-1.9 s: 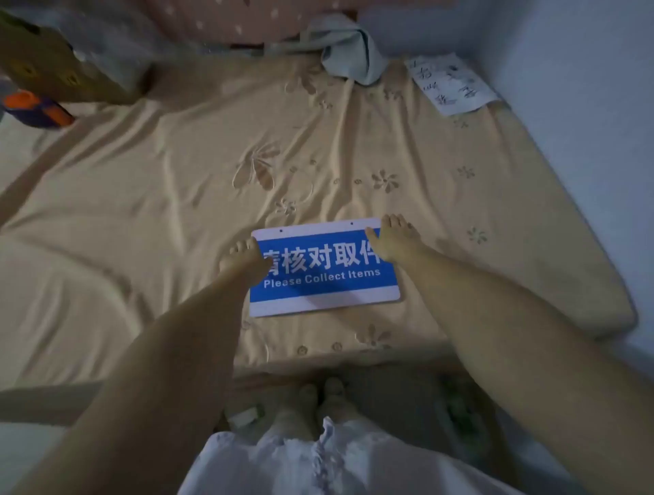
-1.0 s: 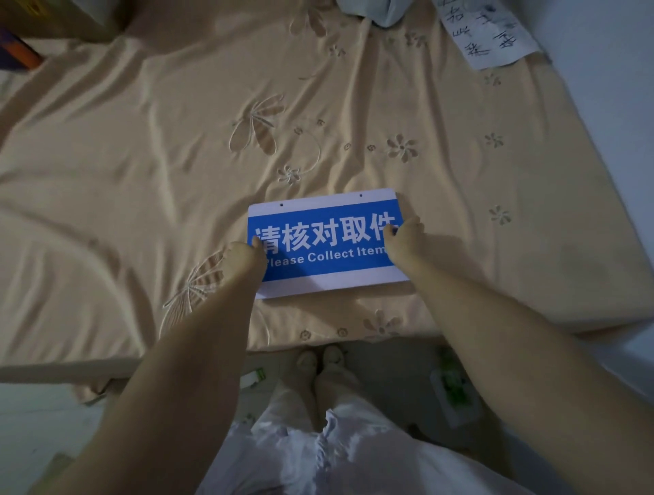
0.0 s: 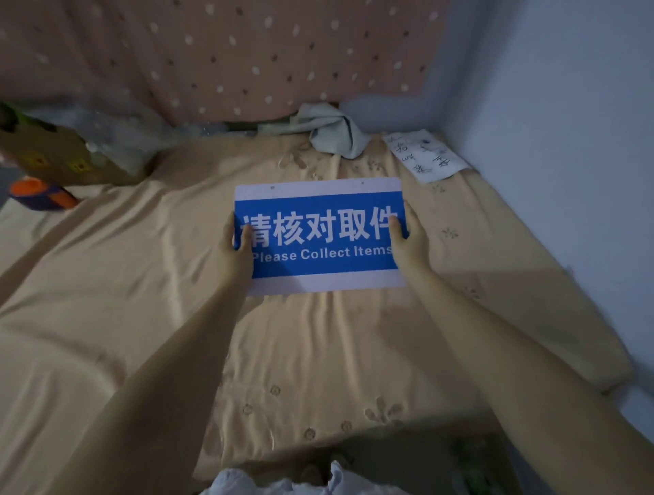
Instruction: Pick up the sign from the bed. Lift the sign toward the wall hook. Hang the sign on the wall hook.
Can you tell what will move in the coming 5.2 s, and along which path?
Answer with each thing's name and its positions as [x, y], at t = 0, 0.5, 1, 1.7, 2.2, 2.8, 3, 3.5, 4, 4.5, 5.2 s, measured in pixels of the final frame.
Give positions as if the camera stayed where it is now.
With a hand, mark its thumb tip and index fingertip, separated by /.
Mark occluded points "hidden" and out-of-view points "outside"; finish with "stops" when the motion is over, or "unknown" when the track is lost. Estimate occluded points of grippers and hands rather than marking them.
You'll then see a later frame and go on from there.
blue and white sign: [321, 236] [382, 171] [507, 116] outside hidden hidden hidden hidden hidden hidden hidden
left hand: [247, 228]/[236, 214] [298, 149]/[291, 133] [401, 81]/[388, 57] outside outside unknown
right hand: [392, 214]/[396, 202] [478, 157]/[487, 141] outside outside unknown

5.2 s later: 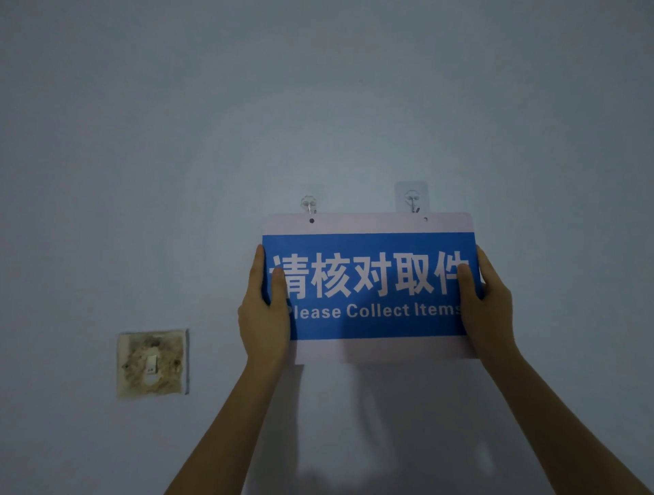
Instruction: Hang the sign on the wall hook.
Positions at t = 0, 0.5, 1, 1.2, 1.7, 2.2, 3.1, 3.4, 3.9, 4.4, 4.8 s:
blue and white sign: [371, 286] [375, 288] [372, 271] [370, 270] [368, 269] [367, 276] [371, 274] [366, 270] [369, 278] [379, 282] [377, 259]
left hand: [276, 272]/[257, 247] [278, 271]/[257, 244] [274, 248]/[254, 224] [272, 244]/[253, 220] [266, 243]/[249, 218] [265, 247]/[248, 222] [268, 233]/[253, 209] [260, 231]/[245, 211] [263, 251]/[246, 228] [268, 259]/[251, 234] [267, 236]/[254, 211]
right hand: [465, 265]/[468, 242] [471, 269]/[474, 245] [468, 250]/[464, 229] [467, 250]/[462, 231] [464, 249]/[458, 232] [463, 257]/[460, 239] [462, 258]/[453, 245] [461, 252]/[448, 245] [467, 248]/[457, 239] [476, 249]/[471, 231] [471, 225]/[480, 203]

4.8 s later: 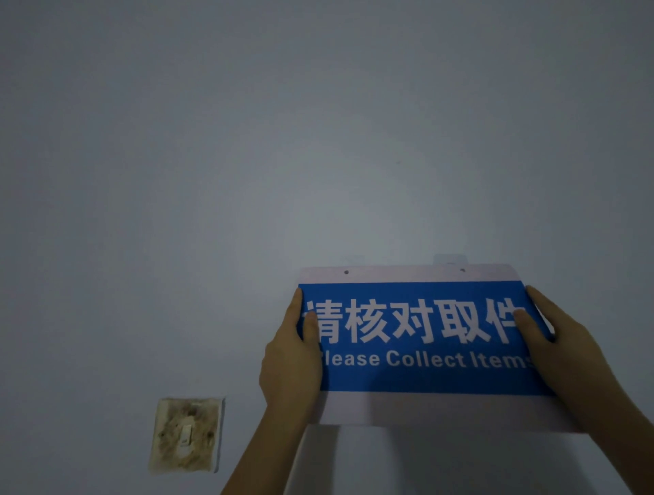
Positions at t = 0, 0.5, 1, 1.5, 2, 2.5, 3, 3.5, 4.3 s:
blue and white sign: [418, 338] [417, 353] [410, 346] [413, 348] [406, 358] [412, 359] [410, 357] [406, 355] [398, 356]
left hand: [309, 309]/[297, 283] [312, 316]/[302, 289] [315, 322]/[301, 293] [323, 319]/[308, 289] [317, 328]/[302, 298] [325, 339]/[310, 308] [324, 346]/[306, 313] [325, 350]/[305, 311] [408, 453]/[383, 406]
right hand: [518, 306]/[525, 281] [516, 329]/[523, 303] [507, 313]/[510, 287] [509, 322]/[515, 294] [501, 333]/[508, 305] [504, 334]/[510, 305] [498, 340]/[509, 308] [481, 361]/[502, 322] [426, 435]/[421, 392]

